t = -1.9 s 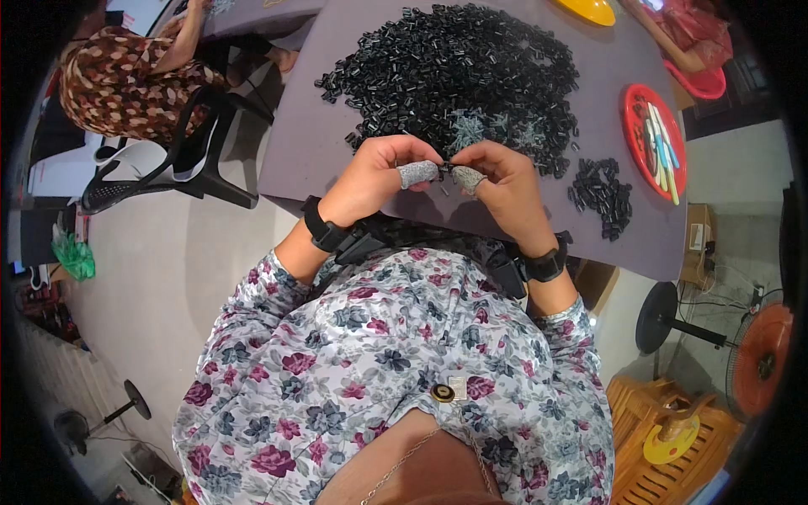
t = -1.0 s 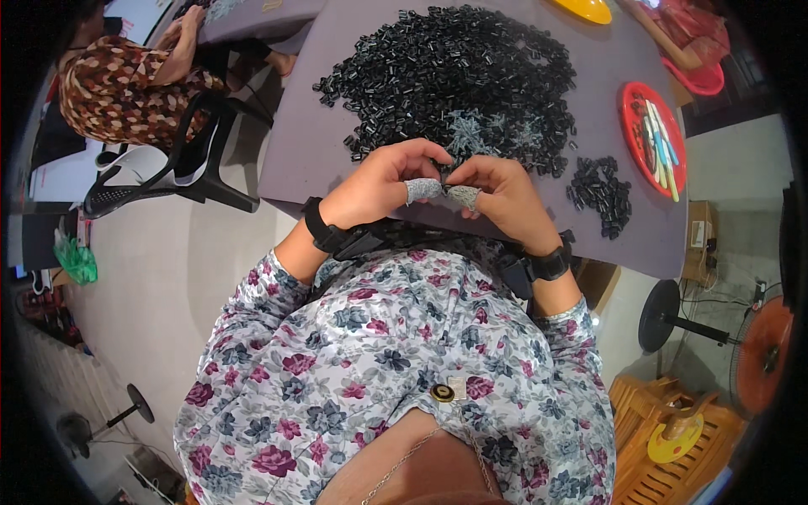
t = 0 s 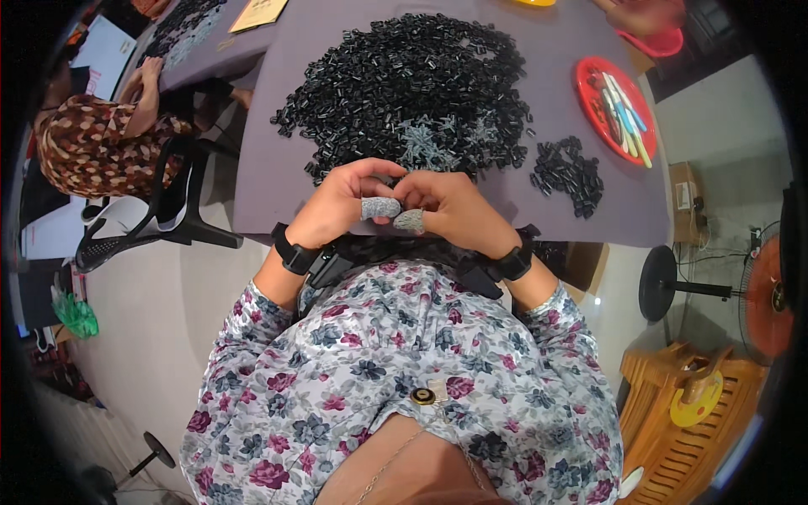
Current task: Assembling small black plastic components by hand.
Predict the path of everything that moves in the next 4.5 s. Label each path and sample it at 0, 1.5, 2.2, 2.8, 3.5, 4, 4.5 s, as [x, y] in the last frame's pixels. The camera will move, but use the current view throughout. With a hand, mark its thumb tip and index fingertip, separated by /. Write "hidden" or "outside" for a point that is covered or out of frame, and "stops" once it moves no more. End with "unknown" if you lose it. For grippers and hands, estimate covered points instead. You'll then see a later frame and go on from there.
small black plastic assembly: [399, 193] [421, 176] hidden hidden hidden hidden hidden
left hand: [386, 200]/[403, 174] [417, 201]/[432, 169] [388, 169]/[400, 143] [359, 195]/[383, 182] [371, 188]/[382, 181] [372, 185]/[383, 172] [365, 195]/[396, 177]
right hand: [408, 219]/[394, 200] [426, 213]/[435, 193] [478, 167]/[496, 166] [502, 187]/[500, 175] [462, 199]/[460, 186] [465, 200]/[452, 186] [461, 198]/[452, 183]

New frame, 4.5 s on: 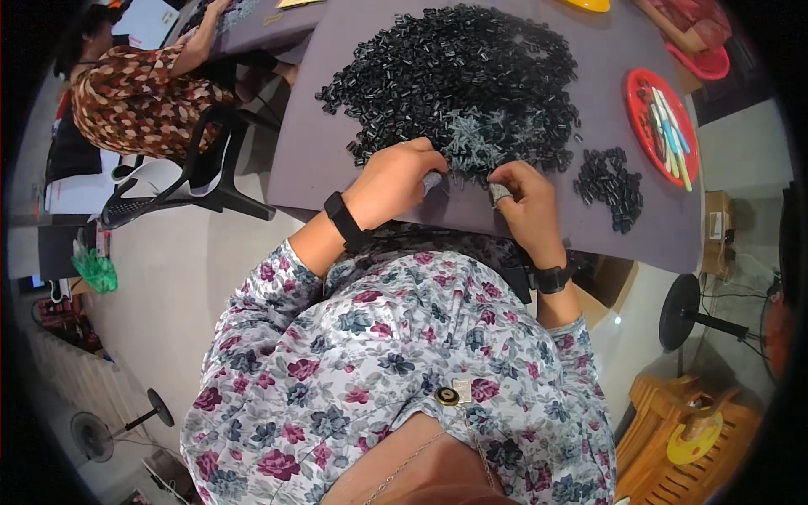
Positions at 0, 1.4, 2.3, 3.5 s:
small black plastic piece: hidden [459, 177] [455, 180] [401, 162]
left hand: [406, 179]/[440, 165] [443, 185]/[454, 175] [445, 187]/[455, 179] [392, 163]/[399, 157]
right hand: [502, 196]/[496, 179] [471, 191]/[466, 169] [468, 192]/[459, 171] [468, 162]/[460, 157]

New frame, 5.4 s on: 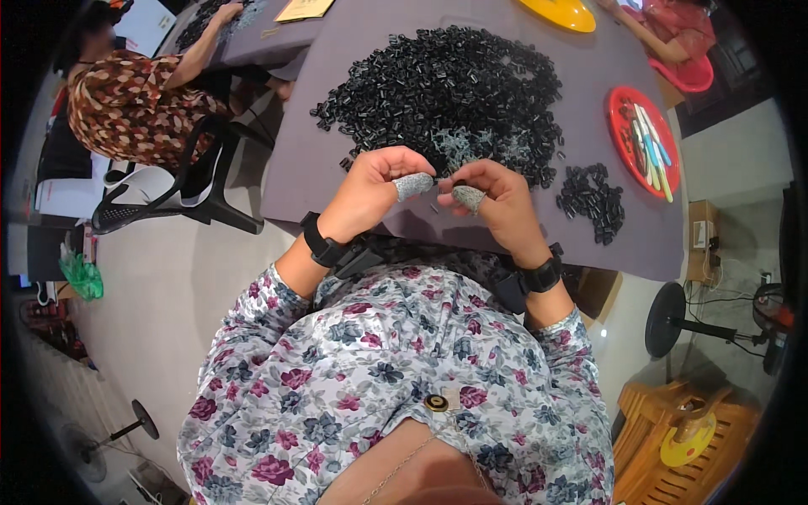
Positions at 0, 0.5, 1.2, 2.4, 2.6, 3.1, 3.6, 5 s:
left hand: [424, 181]/[433, 171] [427, 188]/[435, 178] [428, 190]/[436, 178] [432, 205]/[447, 177] [434, 206]/[448, 179] [418, 223]/[449, 187] [437, 227]/[456, 191] [363, 196]/[383, 181]
right hand: [461, 186]/[453, 173] [458, 184]/[451, 174] [459, 189]/[452, 180] [453, 222]/[440, 204] [455, 221]/[442, 196] [452, 228]/[445, 210] [445, 238]/[451, 226] [445, 209]/[443, 200]

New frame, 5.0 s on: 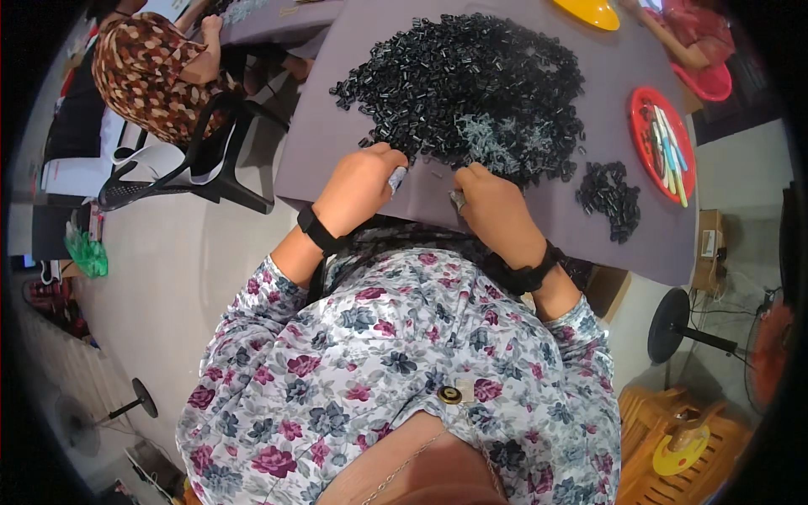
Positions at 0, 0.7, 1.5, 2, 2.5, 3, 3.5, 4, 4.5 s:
small black plastic piece: hidden [450, 174] [455, 168] [448, 180] [423, 167] [368, 132] [415, 146] [446, 162] [445, 165]
left hand: [381, 179]/[402, 164] [437, 171]/[450, 166] [442, 175]/[453, 172] [439, 185]/[453, 184] [412, 168]/[420, 171] [359, 134]/[366, 133] [405, 143]/[412, 140] [432, 167]/[441, 160] [431, 171]/[442, 164]
right hand: [464, 197]/[462, 187] [461, 192]/[452, 176] [467, 185]/[462, 160] [466, 201]/[454, 172] [469, 170]/[454, 146] [447, 158]/[443, 153] [486, 172]/[470, 153] [474, 178]/[464, 162] [470, 175]/[466, 165]

